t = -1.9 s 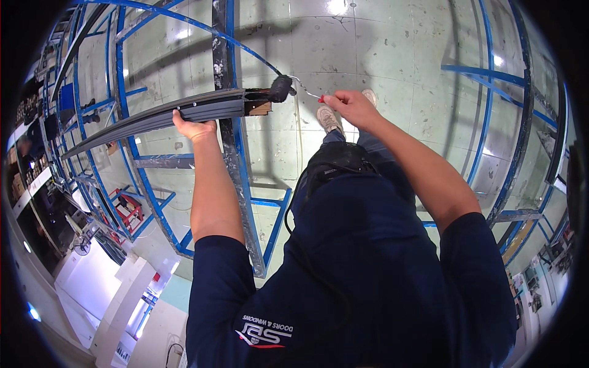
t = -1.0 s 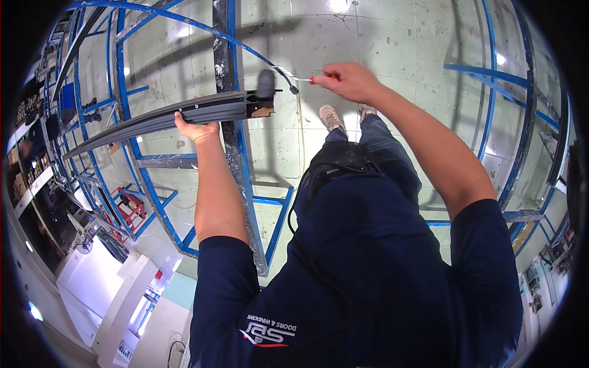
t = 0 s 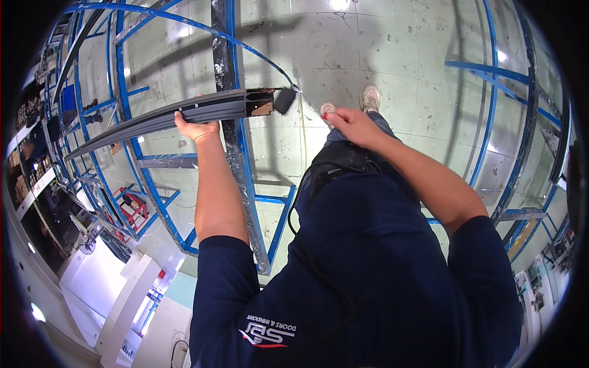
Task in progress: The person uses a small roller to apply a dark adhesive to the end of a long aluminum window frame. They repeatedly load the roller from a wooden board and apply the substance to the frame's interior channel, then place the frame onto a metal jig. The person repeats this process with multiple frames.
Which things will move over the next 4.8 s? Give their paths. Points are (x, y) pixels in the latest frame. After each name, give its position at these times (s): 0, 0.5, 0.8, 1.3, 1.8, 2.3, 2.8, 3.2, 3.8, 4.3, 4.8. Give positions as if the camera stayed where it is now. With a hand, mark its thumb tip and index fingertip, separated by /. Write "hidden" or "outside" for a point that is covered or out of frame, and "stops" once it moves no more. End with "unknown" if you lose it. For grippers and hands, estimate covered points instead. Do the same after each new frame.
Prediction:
small roller with red handle: (299, 98) (290, 102) (290, 104) (296, 106) (290, 106) (313, 100) (348, 76) (372, 56) (438, 58) outside hidden
long dark aluminum frame profile: (158, 118) (157, 116) (159, 116) (160, 116) (156, 116) (158, 116) (150, 117) (113, 122) (115, 124) (120, 118) (120, 118)
left hand: (176, 115)/(187, 100) (176, 113)/(186, 100) (175, 113)/(186, 100) (176, 113)/(186, 98) (178, 112)/(186, 97) (180, 111)/(188, 96) (188, 106)/(196, 95) (193, 79)/(197, 99) (193, 78)/(195, 105) (212, 146)/(218, 159) (348, 48)/(347, 59)
right hand: (327, 117)/(336, 125) (321, 122)/(334, 133) (321, 121)/(334, 133) (328, 123)/(344, 135) (323, 109)/(340, 108) (341, 106)/(360, 110) (378, 90)/(395, 101) (400, 72)/(408, 87) (450, 91)/(446, 90) (467, 2)/(468, 13) outside

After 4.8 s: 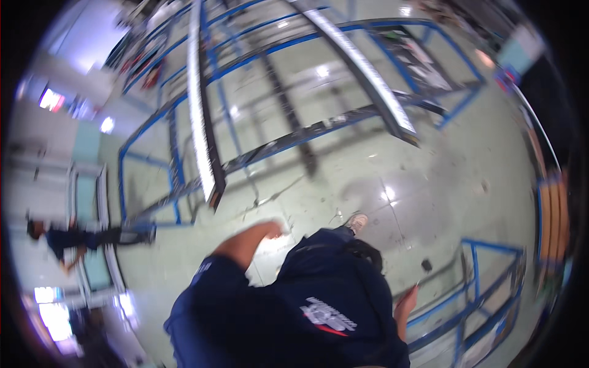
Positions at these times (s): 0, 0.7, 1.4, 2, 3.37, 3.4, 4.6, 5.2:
small roller with red handle: (423, 273) (489, 234) (525, 160) (514, 85) outside outside outside outside
left hand: (281, 236)/(272, 239) (475, 153)/(472, 147) (489, 77)/(485, 72) (467, 79)/(461, 80) (388, 7)/(389, 11) (385, 5)/(387, 9) outside outside
right hand: (417, 287)/(410, 290) (490, 241)/(483, 247) (527, 162)/(524, 168) (517, 89)/(518, 94) outside outside outside outside

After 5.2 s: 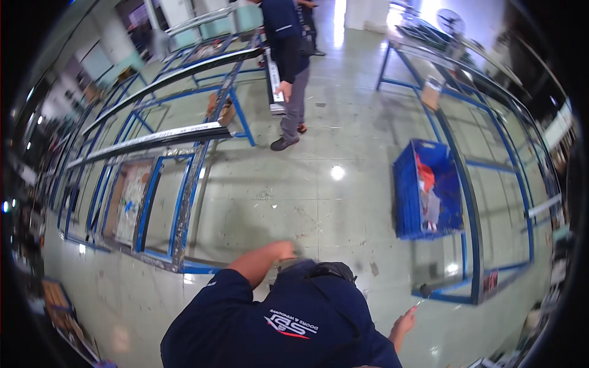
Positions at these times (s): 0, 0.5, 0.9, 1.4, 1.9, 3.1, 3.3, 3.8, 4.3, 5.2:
small roller with red handle: (421, 297) (465, 130) (450, 97) (441, 72) (435, 78) (432, 69) (431, 70) hidden hidden hidden
short dark aluminum frame profile: (442, 57) (442, 57) (442, 57) (442, 57) (442, 57) (442, 57) (442, 57) (422, 60) (421, 65) (401, 35)
left hand: (293, 259)/(290, 252) (296, 234)/(290, 243) (351, 112)/(345, 112) (339, 174)/(335, 178) (314, 115)/(312, 117) (341, 67)/(339, 69) (345, 52)/(343, 54) (344, 55)/(342, 56) (349, 50)/(346, 52) (325, 61)/(322, 65)
right hand: (415, 307)/(407, 315) (463, 153)/(462, 159) (451, 117)/(452, 121) (443, 87)/(443, 91) (440, 94)/(441, 97) (435, 74)/(439, 76) (426, 63)/(430, 67) (424, 60)/(428, 67) (428, 66)/(427, 66) (407, 28)/(407, 29)

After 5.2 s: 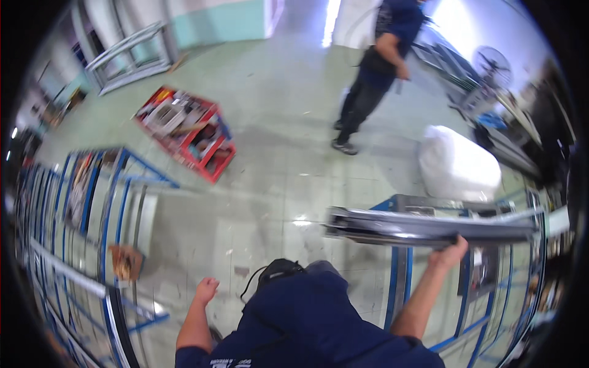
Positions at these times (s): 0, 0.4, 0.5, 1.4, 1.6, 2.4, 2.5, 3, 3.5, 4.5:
short dark aluminum frame profile: (433, 229) (340, 152) (322, 139) (200, 43) (203, 28) (170, 26) (163, 34) (123, 48) (100, 65) (65, 89)
left hand: (218, 282)/(215, 281) (176, 227)/(176, 227) (164, 224)/(165, 225) (192, 199)/(192, 205) (214, 160)/(215, 167) (193, 83)/(194, 88) (183, 79)/(184, 84) (199, 79)/(203, 78) (110, 95)/(111, 100) (76, 126)/(77, 129)
right hand: (461, 235)/(458, 229) (343, 161)/(342, 158) (303, 147)/(306, 145) (197, 42)/(200, 39) (201, 30)/(203, 26) (173, 22)/(171, 21) (166, 23)/(164, 24) (127, 36)/(127, 34) (105, 49)/(103, 52) (65, 81)/(64, 82)

